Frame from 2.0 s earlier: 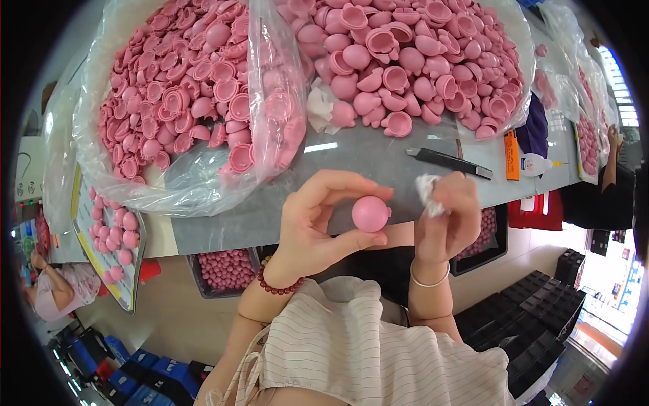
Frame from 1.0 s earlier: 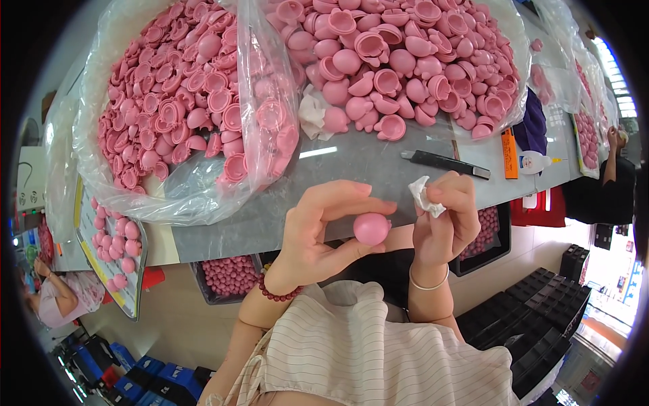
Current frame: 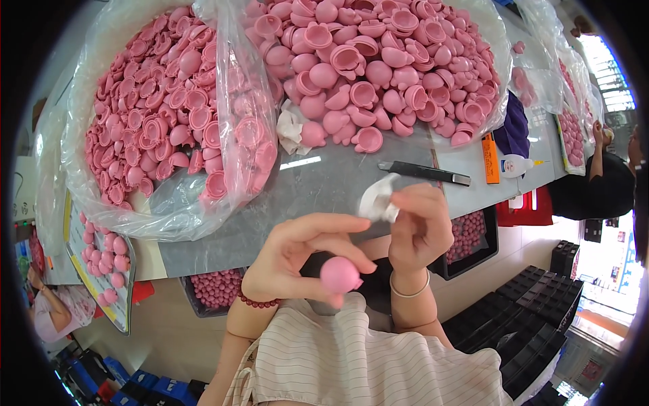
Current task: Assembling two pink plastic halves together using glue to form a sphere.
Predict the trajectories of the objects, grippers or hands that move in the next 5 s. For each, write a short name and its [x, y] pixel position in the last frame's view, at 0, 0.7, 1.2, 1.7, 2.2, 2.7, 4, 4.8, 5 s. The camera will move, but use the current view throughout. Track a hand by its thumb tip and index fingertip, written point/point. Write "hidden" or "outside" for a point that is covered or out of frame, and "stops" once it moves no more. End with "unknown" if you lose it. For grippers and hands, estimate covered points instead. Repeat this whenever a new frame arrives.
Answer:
pink plastic sphere: [339, 275] [325, 229] [330, 226] [326, 220] [326, 221] [329, 225] [328, 226] [292, 238] [301, 229]
crumpled white tissue: [378, 200] [307, 164] stops
black utility knife: [426, 173] [423, 171] [459, 179] [408, 219] [383, 251] [380, 251] [375, 250] [383, 165] [391, 165]
left hand: [344, 310]/[360, 219] [298, 236]/[328, 198] [316, 246]/[335, 201] [337, 251]/[334, 197] [342, 255]/[329, 203] [340, 259]/[334, 209] [337, 256]/[334, 211] [272, 234]/[286, 235] [300, 233]/[298, 219]
right hand: [386, 209]/[390, 202] [434, 177]/[439, 166] [448, 192]/[457, 185] [399, 237]/[403, 207] [377, 260]/[389, 229] [376, 262]/[386, 233] [376, 259]/[383, 233] [397, 177]/[398, 151] [401, 175]/[406, 152]

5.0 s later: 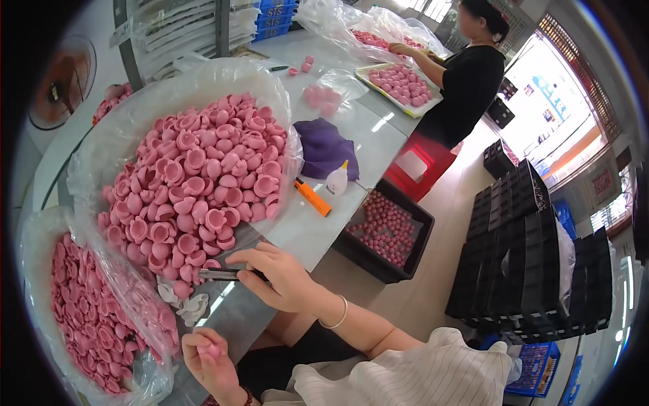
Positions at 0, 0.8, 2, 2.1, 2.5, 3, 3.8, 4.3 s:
black utility knife: [235, 274] [227, 277] [253, 261] [251, 260] [251, 260] [253, 258] [252, 260] hidden
left hand: [204, 356]/[208, 346] outside [172, 381]/[187, 381] [172, 381]/[184, 379] [198, 377]/[187, 369] [158, 392]/[160, 391] [140, 386]/[134, 385] [139, 373]/[130, 375]
right hand: [245, 276]/[234, 261] [235, 290]/[223, 266] [260, 268]/[254, 254] stops

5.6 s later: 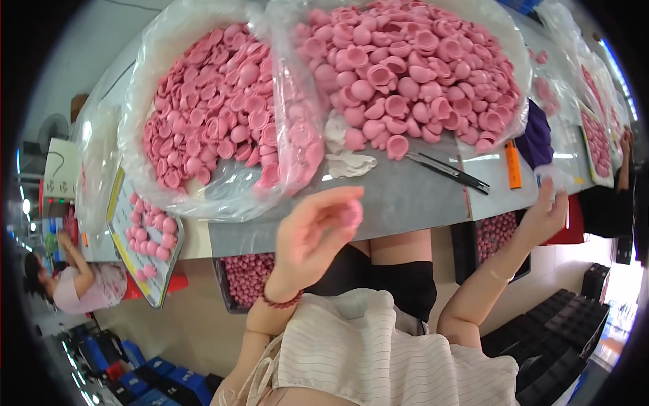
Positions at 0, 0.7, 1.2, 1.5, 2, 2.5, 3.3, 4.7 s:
white glue bottle with yellow nozzle: [549, 179] [385, 205] [454, 182] [436, 210] [424, 210] [426, 207] [425, 206] [529, 171]
pink plastic half shell: [351, 213] [355, 211] [357, 209] [363, 210] hidden hidden [365, 211] [328, 207]
left hand: [343, 228]/[339, 190] [342, 211]/[356, 192] [353, 227]/[355, 189] [359, 228]/[356, 191] unknown
right hand: [544, 179]/[551, 178] [387, 212]/[372, 200] [467, 200]/[444, 161] [457, 217]/[415, 184] [431, 210]/[403, 191] [438, 212]/[407, 187] [432, 208]/[409, 183] [525, 174]/[544, 168]

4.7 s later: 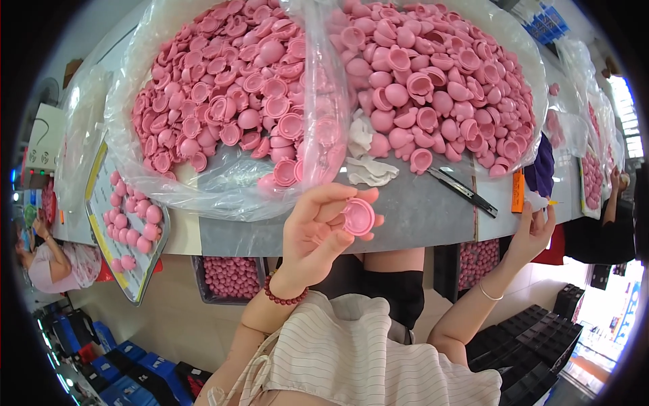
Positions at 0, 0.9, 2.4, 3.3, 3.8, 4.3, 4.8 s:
pink plastic half shell: [357, 217] [373, 226] [390, 232] [374, 229] [378, 231] [382, 235] [385, 247]
pink plastic half shell: [421, 159] hidden [395, 230] [381, 226] [385, 229] [389, 233] [392, 247]
left hand: [349, 233]/[345, 186] [367, 250]/[362, 202] [381, 245]/[387, 212] [380, 248]/[378, 209] [379, 247]/[378, 214] [381, 250]/[381, 220] [384, 245]/[381, 235]
right hand: [530, 204]/[548, 201] [424, 214]/[419, 207] [396, 243]/[405, 221] [437, 236]/[435, 223] [367, 269]/[383, 205] [371, 272]/[385, 212] [377, 277]/[388, 226]

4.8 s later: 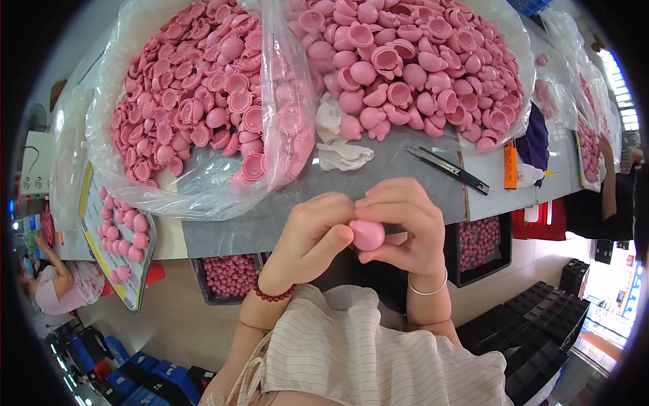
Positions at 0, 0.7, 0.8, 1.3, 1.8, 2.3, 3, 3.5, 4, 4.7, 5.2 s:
pink plastic half shell: [363, 234] [312, 229] [293, 226] hidden hidden hidden hidden hidden hidden hidden hidden
pink plastic half shell: [371, 233] [318, 227] [300, 223] hidden hidden hidden hidden hidden hidden hidden hidden
left hand: [359, 233]/[359, 222] [320, 227]/[324, 206] [297, 221]/[304, 205] [120, 213]/[115, 204] [289, 279]/[306, 274] [289, 277]/[305, 269] [302, 271]/[314, 259] [353, 274]/[368, 261] [346, 297]/[358, 280] [400, 299]/[419, 294] [287, 258]/[294, 254]
right hand: [357, 267]/[364, 212] [346, 262]/[345, 206] [348, 262]/[348, 200] [359, 231]/[348, 193] [370, 302]/[363, 285] [348, 298]/[342, 281] [341, 286]/[334, 270] [383, 290]/[382, 274] [358, 297]/[354, 283] [385, 288]/[393, 277] [524, 172]/[528, 168]

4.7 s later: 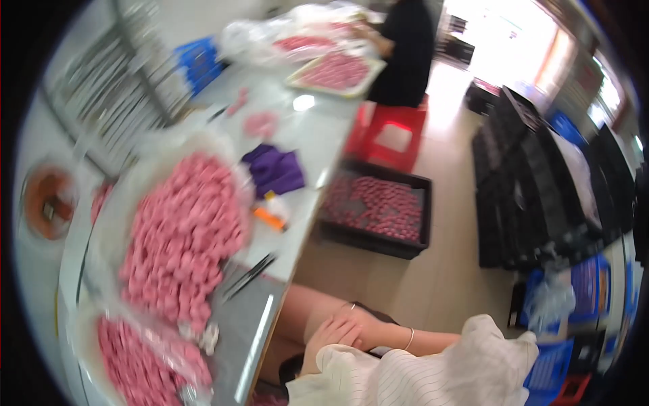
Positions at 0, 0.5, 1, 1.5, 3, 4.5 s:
white glue bottle with yellow nozzle: [276, 208] [297, 185] [263, 301] [255, 304] [231, 319] [226, 324]
pink plastic half shell: hidden hidden [195, 373] [234, 380] [228, 350] hidden
left hand: [355, 341]/[358, 325] [243, 397]/[240, 393] [201, 375]/[188, 372] [224, 377]/[225, 373] [233, 358]/[212, 345] unknown
right hand: [342, 346]/[336, 336] [297, 190]/[300, 180] [269, 296]/[264, 276] [263, 303]/[254, 291] [227, 328]/[215, 318] [242, 319]/[240, 313]

